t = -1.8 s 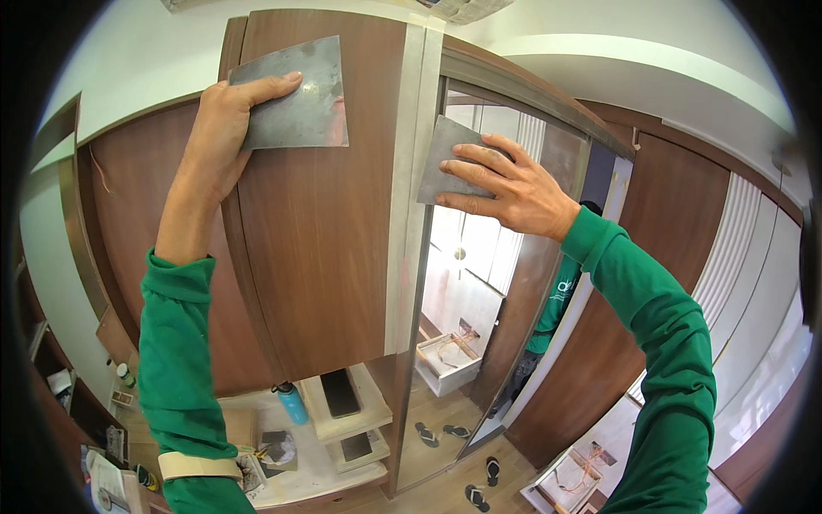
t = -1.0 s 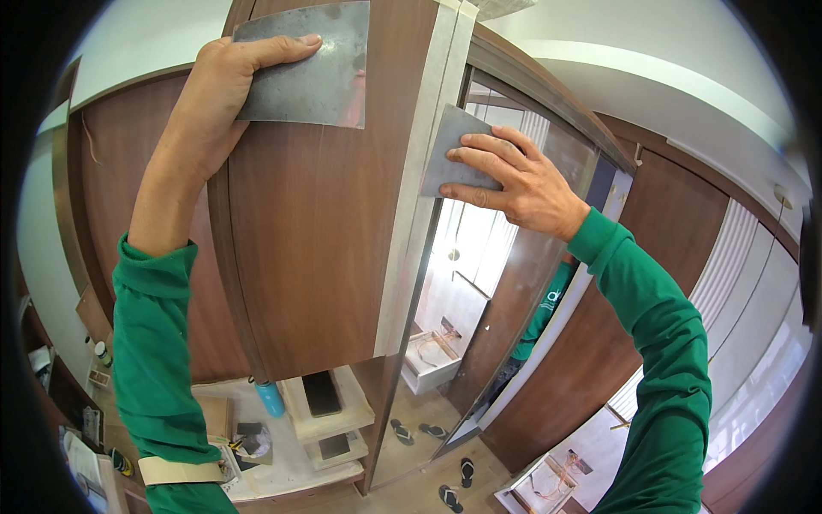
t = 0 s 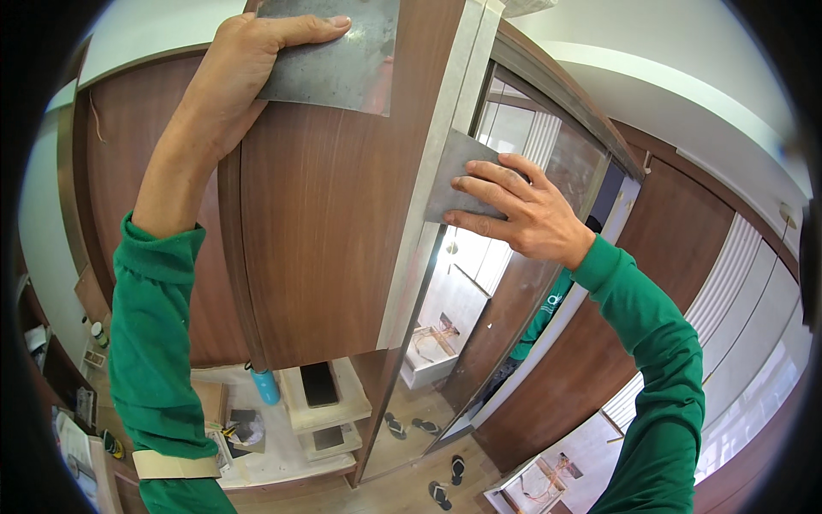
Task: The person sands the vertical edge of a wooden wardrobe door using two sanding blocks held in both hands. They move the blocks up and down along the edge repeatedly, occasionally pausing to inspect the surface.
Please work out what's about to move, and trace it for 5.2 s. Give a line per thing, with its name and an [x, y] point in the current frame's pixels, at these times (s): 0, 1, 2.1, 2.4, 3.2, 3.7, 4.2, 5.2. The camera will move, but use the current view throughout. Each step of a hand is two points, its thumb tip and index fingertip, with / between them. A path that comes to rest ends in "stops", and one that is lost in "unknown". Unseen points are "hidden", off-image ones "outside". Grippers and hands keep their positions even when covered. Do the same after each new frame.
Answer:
flat gray metal scraper blade: [329, 49] [340, 57] [338, 53] [321, 34] [410, 328] [412, 345] [393, 349] outside
flat gray metal scraper blade: [473, 179] [479, 203] [466, 222] [454, 278] [462, 373] [459, 375] [480, 370] [533, 21]
left hand: [340, 18]/[340, 38] [337, 20]/[340, 36] [340, 13]/[345, 34] outside/[323, 12] [415, 321]/[409, 308] [423, 352]/[406, 329] [389, 358]/[370, 344] outside
right hand: [495, 209]/[449, 215] [491, 237]/[455, 235] [486, 257]/[443, 231] [469, 317]/[439, 290] [466, 390]/[464, 360] [479, 368]/[472, 357] [501, 352]/[491, 342] [553, 58]/[510, 34]

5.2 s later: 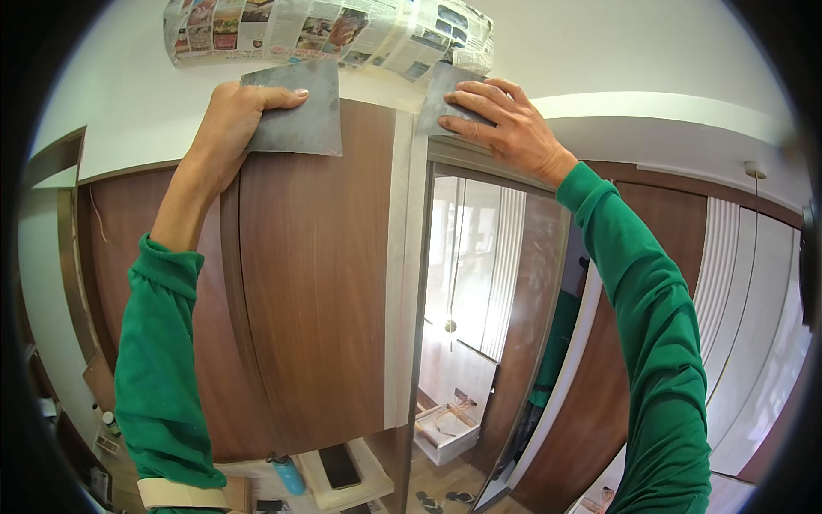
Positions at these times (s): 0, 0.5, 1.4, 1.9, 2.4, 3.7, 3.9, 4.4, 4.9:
flat gray metal scraper blade: [457, 103] [451, 89] [450, 96] [453, 104] [457, 105] [461, 122] [446, 134] [453, 152] [460, 162]
right hand: [483, 130]/[440, 123] [484, 107]/[431, 111] [486, 115]/[431, 118] [488, 125]/[439, 127] [491, 132]/[441, 127] [491, 151]/[443, 148] [485, 158]/[431, 161] [493, 180]/[440, 182] [491, 190]/[442, 192]

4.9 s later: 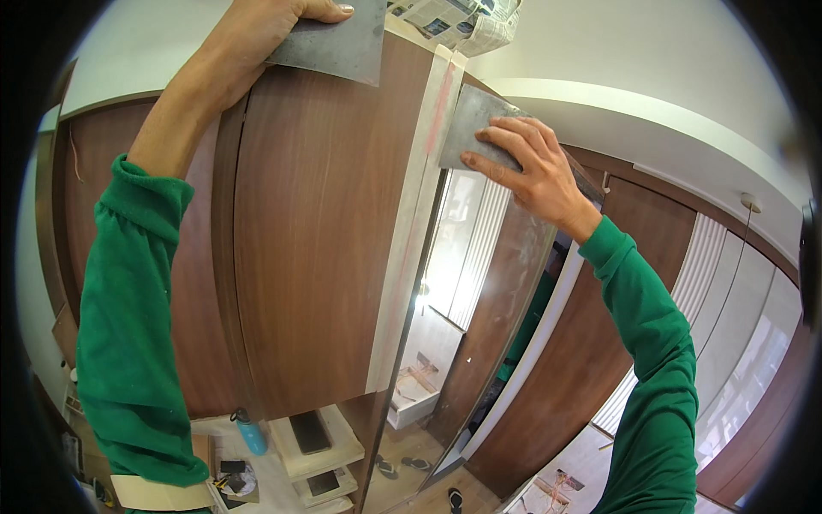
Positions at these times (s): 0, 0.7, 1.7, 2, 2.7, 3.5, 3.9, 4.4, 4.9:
flat gray metal scraper blade: [330, 35] [331, 35] [318, 52] [406, 360] [421, 371] [407, 397] [338, 323] [330, 47] [335, 50]
flat gray metal scraper blade: [484, 130] [494, 84] [497, 310] [484, 368] [484, 420] [448, 416] [506, 355] [484, 165] [463, 137]
left hand: [338, 10]/[327, 26] [340, 8]/[333, 27] [301, 19]/[315, 27] [411, 356]/[403, 340] [427, 374]/[418, 364] [422, 407]/[413, 401] [354, 334]/[327, 321] [340, 28]/[331, 43] [350, 36]/[337, 50]
right hand: [509, 164]/[462, 156] [526, 116]/[481, 85] [509, 323]/[501, 298] [495, 377]/[486, 349] [495, 419]/[485, 406] [463, 406]/[453, 401] [509, 368]/[503, 350] [503, 193]/[463, 190] [488, 155]/[442, 167]

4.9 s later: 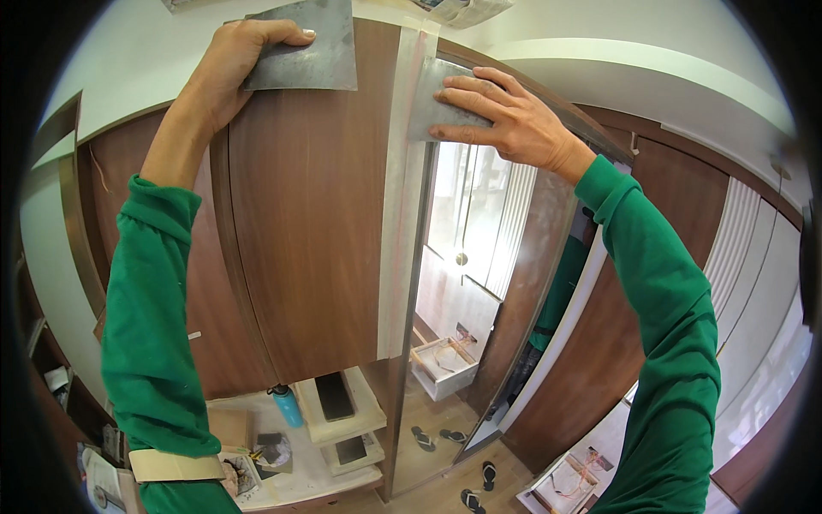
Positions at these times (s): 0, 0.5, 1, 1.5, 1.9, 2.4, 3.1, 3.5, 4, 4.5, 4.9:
flat gray metal scraper blade: [302, 45] [301, 52] [305, 58] [307, 60] [307, 58] [307, 56] [313, 61] [311, 59] [313, 59] [310, 53] [298, 44]
flat gray metal scraper blade: [452, 102] [465, 106] [456, 118] [451, 134] [451, 114] [453, 93] [443, 184] [449, 151] [462, 148] [450, 223] [492, 349]
left hand: [309, 31]/[306, 44] [295, 30]/[297, 43] [306, 24]/[323, 10] [306, 23]/[323, 8] [308, 26]/[324, 10] [308, 28]/[323, 13] [310, 25]/[325, 14] [309, 29]/[323, 14] [310, 28]/[323, 15] [306, 32]/[317, 26] [298, 33]/[303, 44]
right hand: [483, 117]/[431, 133] [502, 128]/[442, 140] [494, 137]/[440, 153] [486, 151]/[432, 169] [486, 138]/[432, 147] [490, 118]/[434, 125] [472, 208]/[428, 195] [480, 182]/[432, 184] [495, 175]/[451, 164] [481, 256]/[438, 233] [498, 364]/[488, 333]

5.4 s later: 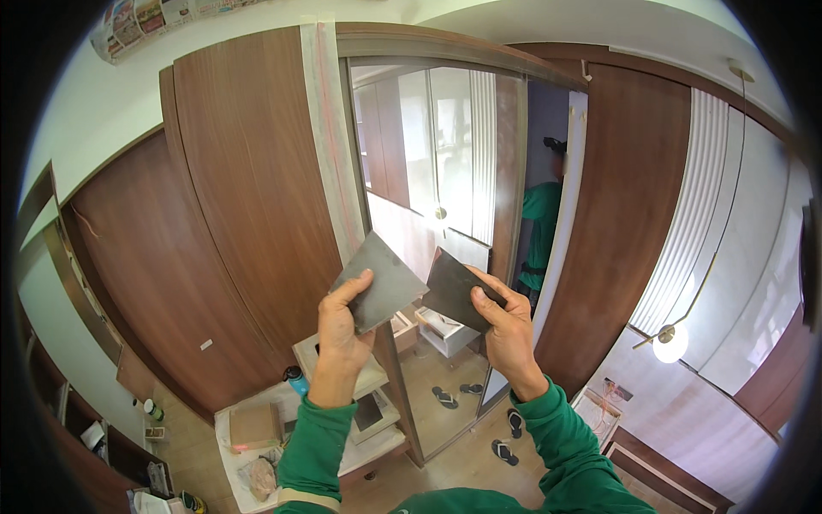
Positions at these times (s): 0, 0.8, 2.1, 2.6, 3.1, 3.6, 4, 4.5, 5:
flat gray metal scraper blade: [376, 281] [421, 292] [223, 53] stops
flat gray metal scraper blade: [461, 292] [494, 341] [396, 57] [376, 39] [367, 55] [365, 57] [361, 45] [362, 33] [372, 43]
left hand: [361, 271]/[370, 268] [424, 293]/[418, 287] [225, 40]/[226, 48] [224, 44]/[225, 56] [226, 43]/[230, 51] stops
right hand: [471, 291]/[458, 269] [497, 343]/[491, 324] [426, 77]/[381, 74] [401, 56]/[354, 66] [391, 73]/[351, 84] [392, 72]/[350, 87] [398, 55]/[346, 72] [402, 46]/[348, 57] [411, 56]/[358, 59]

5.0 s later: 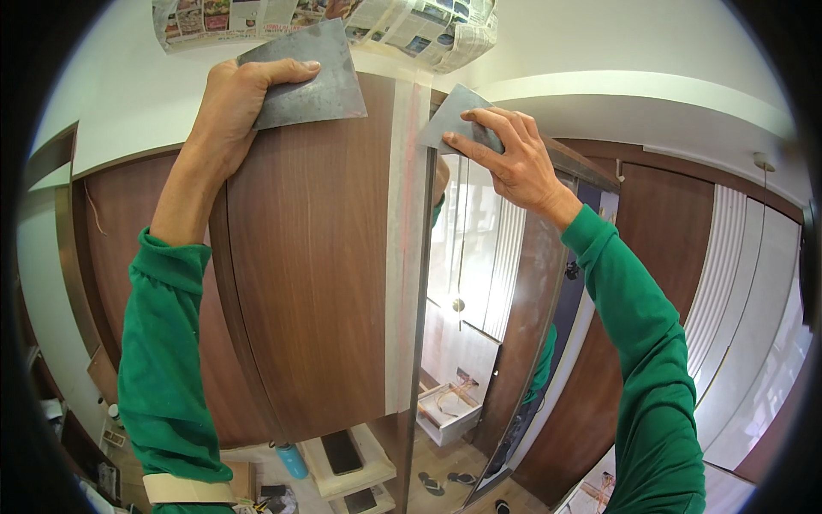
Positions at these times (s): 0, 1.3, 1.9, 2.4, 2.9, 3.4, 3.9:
flat gray metal scraper blade: [302, 76] [304, 80] [305, 76] [284, 79] [428, 336] [434, 336] [422, 357]
flat gray metal scraper blade: [461, 122] [452, 145] [431, 174] [521, 270] [494, 346] [508, 393] [484, 378]
left hand: [311, 66]/[309, 77] [312, 67]/[311, 81] [311, 63]/[314, 75] [293, 73]/[298, 78] [434, 334]/[423, 313] [442, 344]/[428, 331] [437, 361]/[420, 358]
right hand: [495, 146]/[445, 137] [485, 175]/[436, 163] [475, 197]/[435, 178] [527, 282]/[508, 251] [500, 352]/[484, 318] [526, 382]/[510, 360] [509, 364]/[491, 342]

